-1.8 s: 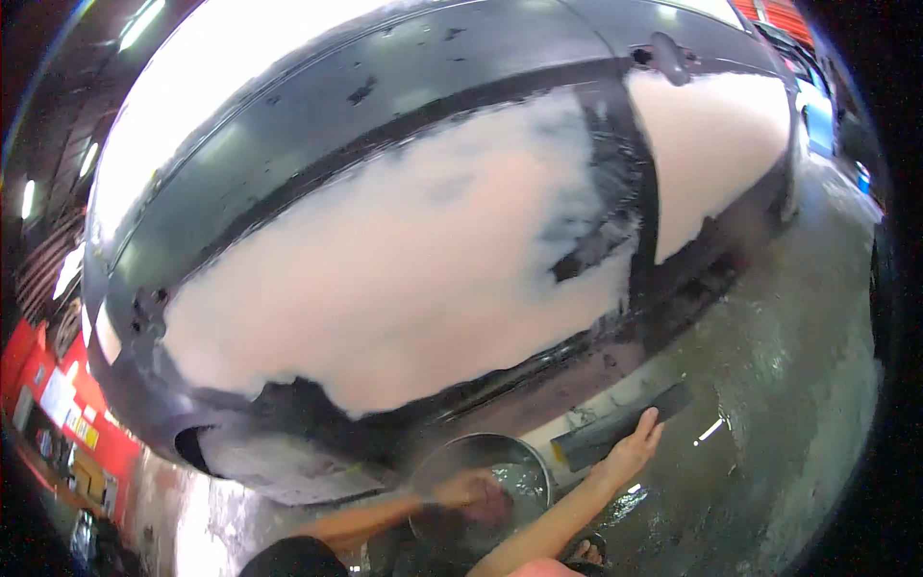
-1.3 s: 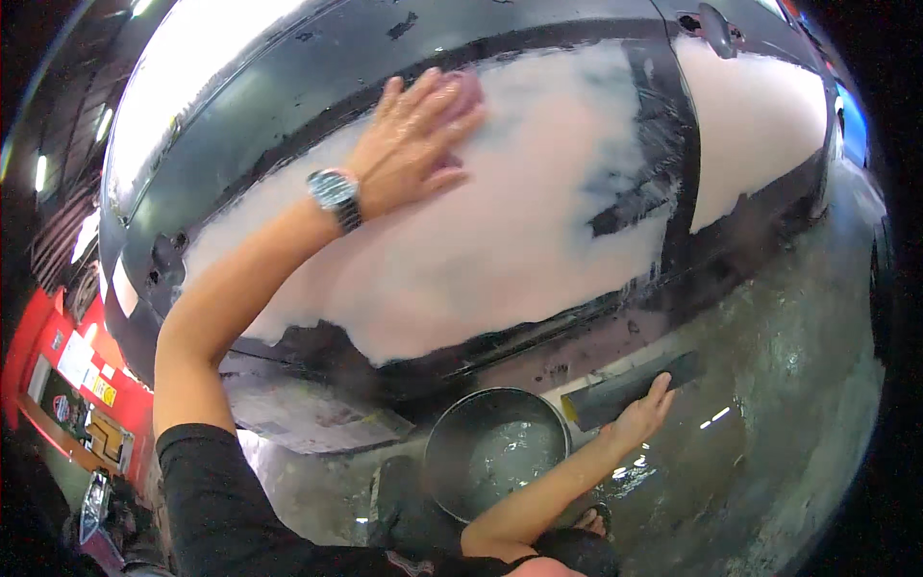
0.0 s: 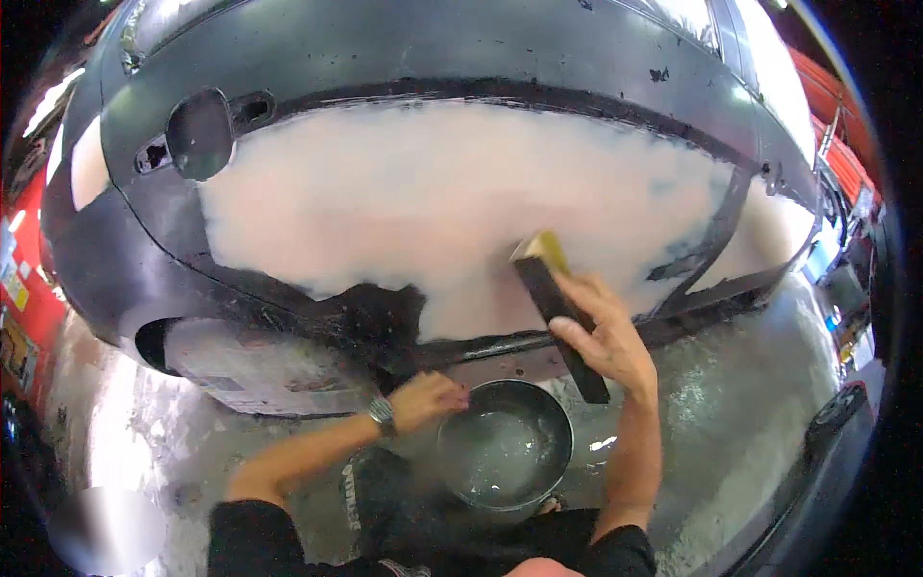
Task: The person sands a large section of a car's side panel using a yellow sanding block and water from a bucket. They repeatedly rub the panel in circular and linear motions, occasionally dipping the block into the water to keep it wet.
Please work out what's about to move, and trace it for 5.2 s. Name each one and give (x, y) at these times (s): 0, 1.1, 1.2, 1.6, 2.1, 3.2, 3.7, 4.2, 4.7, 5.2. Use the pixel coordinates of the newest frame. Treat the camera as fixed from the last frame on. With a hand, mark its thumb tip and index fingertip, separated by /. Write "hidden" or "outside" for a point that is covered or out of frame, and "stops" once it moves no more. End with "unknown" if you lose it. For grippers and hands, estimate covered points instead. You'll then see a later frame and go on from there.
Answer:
black sanding block with yellow sandpaper: (562, 314) hidden hidden hidden hidden (616, 169) (617, 170) (612, 168) (563, 143) (515, 137)
small pink sponge: (457, 398) (462, 438) (457, 442) hidden hidden (446, 420) (452, 420) (455, 409) stops
left hand: (440, 412)/(462, 401) (460, 454)/(471, 441) (455, 456)/(466, 440) (444, 458)/(453, 432) (472, 430)/(492, 408) (448, 439)/(445, 417) (450, 441)/(444, 424) (456, 431)/(449, 414) stops
right hand: (561, 329)/(556, 282) (470, 457)/(466, 449) (469, 457)/(465, 449) (466, 469)/(458, 462) (481, 473)/(476, 465) (604, 193)/(590, 160) (616, 192)/(595, 159) (613, 190)/(597, 162) (588, 168)/(567, 137) (527, 159)/(502, 127)

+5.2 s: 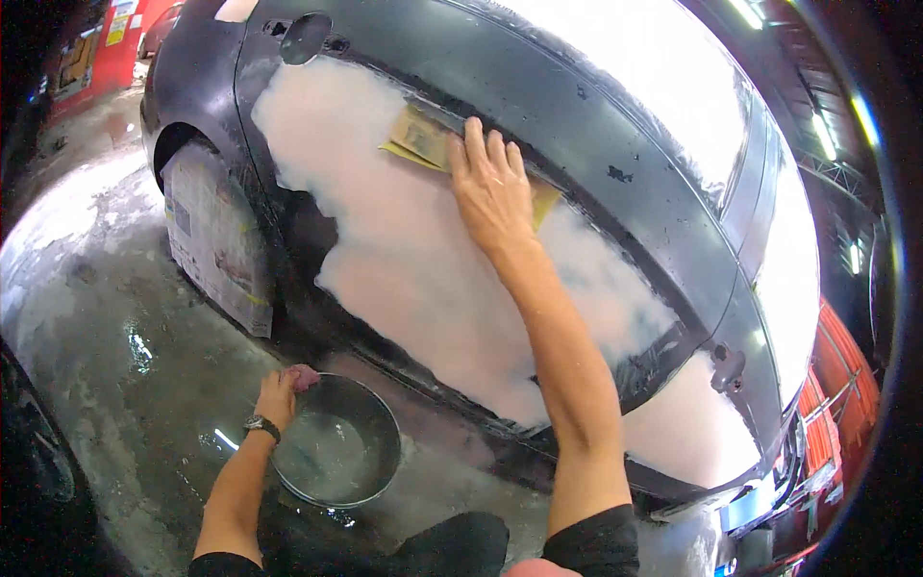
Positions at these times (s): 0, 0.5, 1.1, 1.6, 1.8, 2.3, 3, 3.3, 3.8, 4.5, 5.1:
black sanding block with yellow sandpaper: (473, 162) (465, 186) (496, 297) (476, 300) (432, 174) (463, 156) (545, 259) (561, 271) (592, 297) (575, 279) (611, 310)
right hand: (472, 183)/(468, 149) (458, 205)/(456, 174) (482, 296)/(474, 268) (462, 303)/(457, 276) (425, 202)/(419, 168) (465, 184)/(460, 151) (539, 271)/(534, 240) (551, 279)/(548, 248) (581, 299)/(581, 268) (566, 287)/(568, 255) (602, 325)/(607, 293)

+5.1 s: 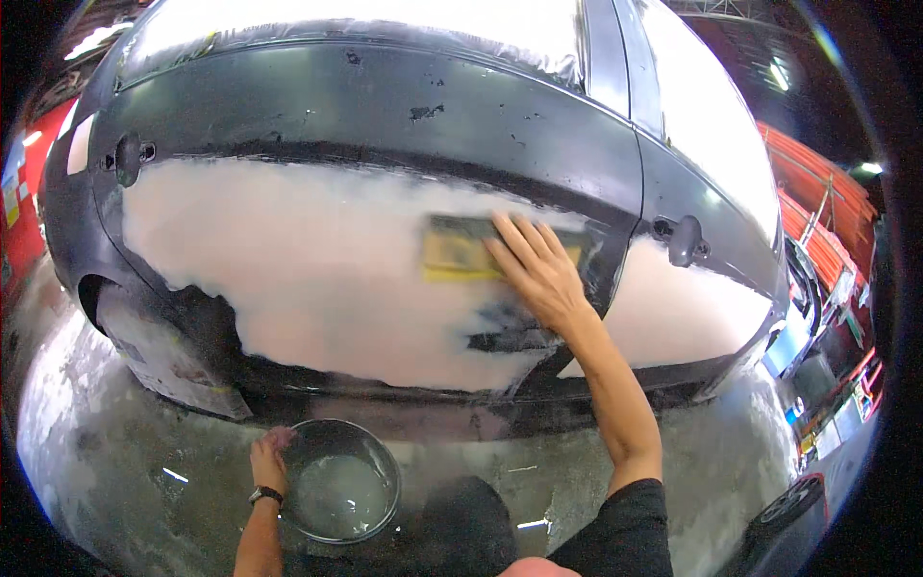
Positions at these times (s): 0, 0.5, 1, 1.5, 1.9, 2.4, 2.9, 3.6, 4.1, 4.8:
black sanding block with yellow sandpaper: (505, 250) (442, 206) (357, 191) (343, 212) (325, 201) (356, 241) (354, 265) (284, 204) (268, 221) (351, 251)
right hand: (505, 268)/(490, 236) (456, 231)/(435, 198) (375, 216)/(354, 185) (346, 223)/(325, 195) (337, 216)/(316, 189) (352, 245)/(325, 220) (348, 273)/(322, 250) (291, 234)/(271, 204) (271, 244)/(256, 216) (344, 251)/(321, 225)

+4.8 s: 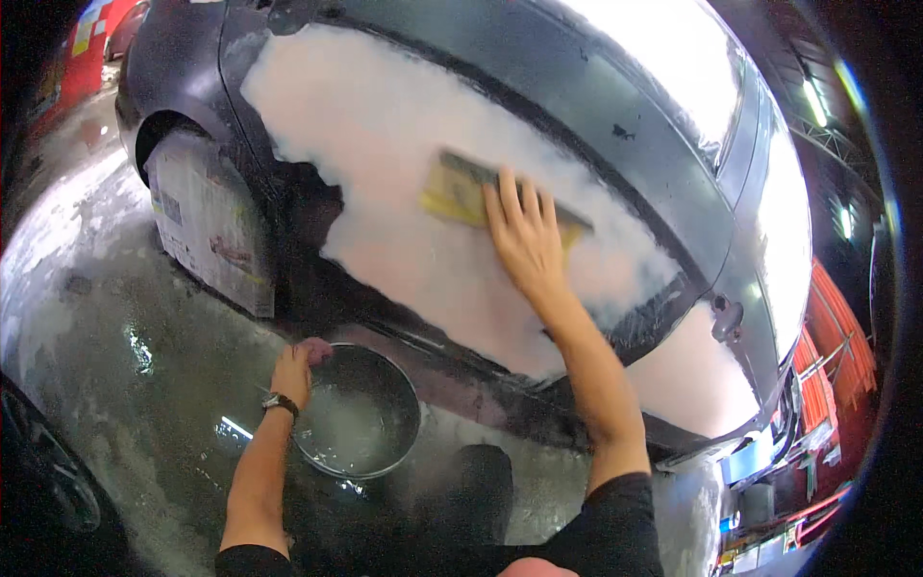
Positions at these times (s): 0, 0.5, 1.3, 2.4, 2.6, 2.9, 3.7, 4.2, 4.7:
black sanding block with yellow sandpaper: (505, 205) (508, 153) (575, 210) (500, 161) (501, 177) (506, 187) (431, 132) (425, 170) (459, 210)
right hand: (497, 201)/(490, 169) (506, 168)/(496, 134) (570, 227)/(568, 195) (494, 178)/(485, 142) (494, 185)/(485, 150) (492, 190)/(486, 155) (423, 153)/(421, 116) (418, 196)/(417, 162) (448, 237)/(444, 207)

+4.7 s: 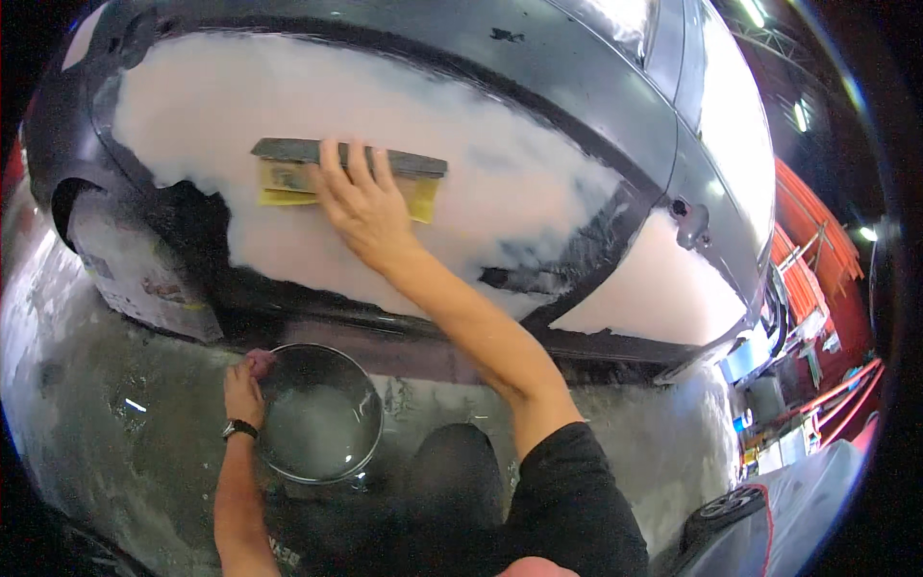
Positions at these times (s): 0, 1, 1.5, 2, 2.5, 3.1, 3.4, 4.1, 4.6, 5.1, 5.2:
black sanding block with yellow sandpaper: (349, 176) (343, 87) (293, 102) (281, 134) (294, 83) (329, 116) (338, 72) (384, 362) (402, 377) (416, 374) (414, 376)
small pink sponge: (258, 362) (264, 359) (263, 359) (265, 360) (264, 359) (266, 358) (270, 354) (268, 356) (303, 398) hidden hidden
black water bucket: (317, 413) (317, 413) (317, 413) (317, 413) (317, 413) (317, 413) (317, 413) (317, 413) (317, 413) (338, 413) (345, 414)
left hand: (251, 380)/(251, 362) (257, 377)/(257, 360) (257, 380)/(257, 361) (258, 378)/(258, 362) (259, 377)/(260, 360) (262, 375)/(260, 361) (266, 371)/(262, 356) (265, 375)/(263, 355) (311, 402)/(307, 391) (358, 423)/(344, 429) (362, 428)/(350, 432)
right hand: (346, 208)/(332, 178) (339, 112)/(317, 76) (282, 132)/(272, 95) (275, 158)/(259, 123) (285, 114)/(270, 79) (327, 133)/(307, 100) (336, 93)/(318, 63) (390, 381)/(381, 349) (400, 395)/(398, 380) (422, 382)/(414, 382) (417, 389)/(413, 381)

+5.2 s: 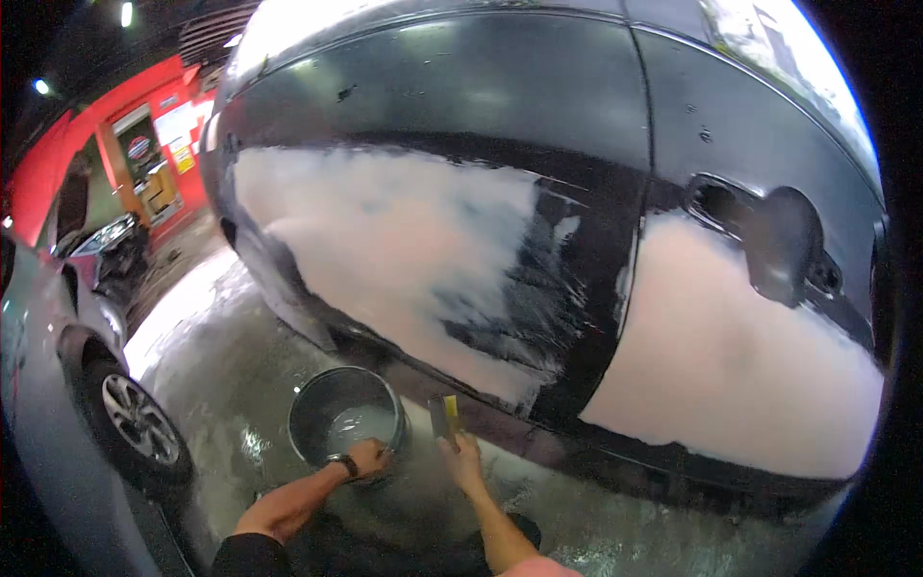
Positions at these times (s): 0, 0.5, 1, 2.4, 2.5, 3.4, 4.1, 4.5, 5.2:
black sanding block with yellow sandpaper: (447, 428) (435, 428) (438, 436) (445, 432) (445, 432) (430, 388) (391, 186) (421, 199) (464, 225)
small pink sponge: hidden hidden hidden (294, 168) (358, 164) (333, 317) hidden hidden hidden
black water bucket: (348, 424) (378, 453) stops
left hand: (388, 454)/(382, 454) (425, 491)/(421, 490) (418, 490)/(414, 489) (321, 183)/(305, 160) (382, 191)/(366, 153) (332, 320)/(338, 312) (381, 405)/(380, 395) (381, 405)/(378, 401) (380, 406)/(374, 403)
right hand: (440, 440)/(449, 434) (415, 438)/(429, 416) (415, 442)/(432, 423) (422, 438)/(433, 417) (423, 439)/(434, 419) (425, 404)/(418, 369) (400, 206)/(381, 181) (433, 222)/(408, 191) (469, 237)/(441, 202)

